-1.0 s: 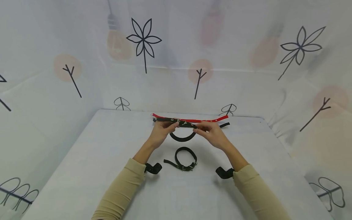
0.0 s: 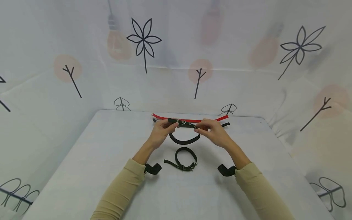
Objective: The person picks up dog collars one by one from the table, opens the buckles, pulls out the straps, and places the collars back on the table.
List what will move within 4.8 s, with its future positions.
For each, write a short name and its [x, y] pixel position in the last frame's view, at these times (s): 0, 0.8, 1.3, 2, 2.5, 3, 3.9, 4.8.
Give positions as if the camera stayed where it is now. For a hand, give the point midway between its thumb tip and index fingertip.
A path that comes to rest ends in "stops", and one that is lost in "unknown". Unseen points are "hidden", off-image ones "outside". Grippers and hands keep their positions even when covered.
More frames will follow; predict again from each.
black dog collar: [185, 142] [187, 146] [186, 147] [187, 149] [184, 148] [190, 134] [193, 127] [192, 132]
left hand: [183, 125] [186, 126] [184, 123] [187, 125] [171, 119] [161, 119] [157, 124] [158, 126]
right hand: [200, 131] [196, 131] [196, 129] [197, 129] [208, 125] [226, 120] [230, 127] [230, 131]

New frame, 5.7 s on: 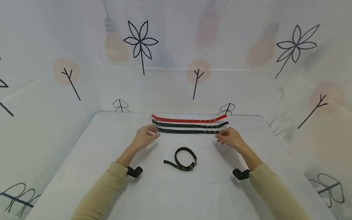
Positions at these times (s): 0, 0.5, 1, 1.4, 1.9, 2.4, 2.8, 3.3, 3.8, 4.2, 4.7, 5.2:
dark green dog collar: [185, 149] [185, 149] [185, 149] [185, 149] [189, 149] [184, 146] [183, 148] [181, 153] [179, 154] [178, 152] [177, 151] [176, 148]
left hand: [163, 132] [176, 143] [183, 152] [184, 152] [187, 152] [181, 139] [180, 137] [184, 134] [190, 136] [189, 134] stops
right hand: [221, 137] [210, 148] [200, 159] [200, 159] [203, 156] [200, 143] [195, 139] [195, 138] [192, 140] [193, 136] [194, 135] [196, 133]

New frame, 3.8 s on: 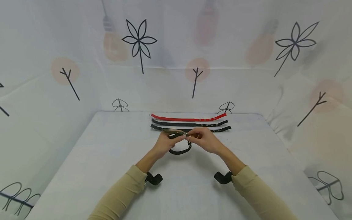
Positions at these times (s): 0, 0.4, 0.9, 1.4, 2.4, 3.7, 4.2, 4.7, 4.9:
dark green dog collar: [178, 153] [177, 151] [177, 150] [176, 147] [176, 147] [180, 142] [180, 144] [180, 146] [181, 149]
left hand: [190, 135] [189, 133] [189, 133] [188, 131] [189, 132] [185, 126] [191, 133] [191, 134] [191, 136]
right hand: [191, 139] [192, 135] [193, 134] [195, 131] [196, 130] [203, 120] [196, 128] [193, 130] [193, 131]

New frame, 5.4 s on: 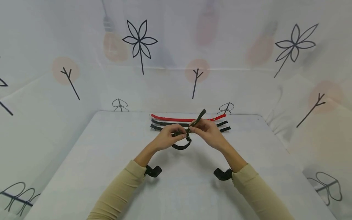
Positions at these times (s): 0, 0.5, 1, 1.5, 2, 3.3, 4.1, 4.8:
left hand: [191, 136] [191, 131] [195, 135] [187, 129] [187, 127] [180, 122] [185, 125] [188, 131]

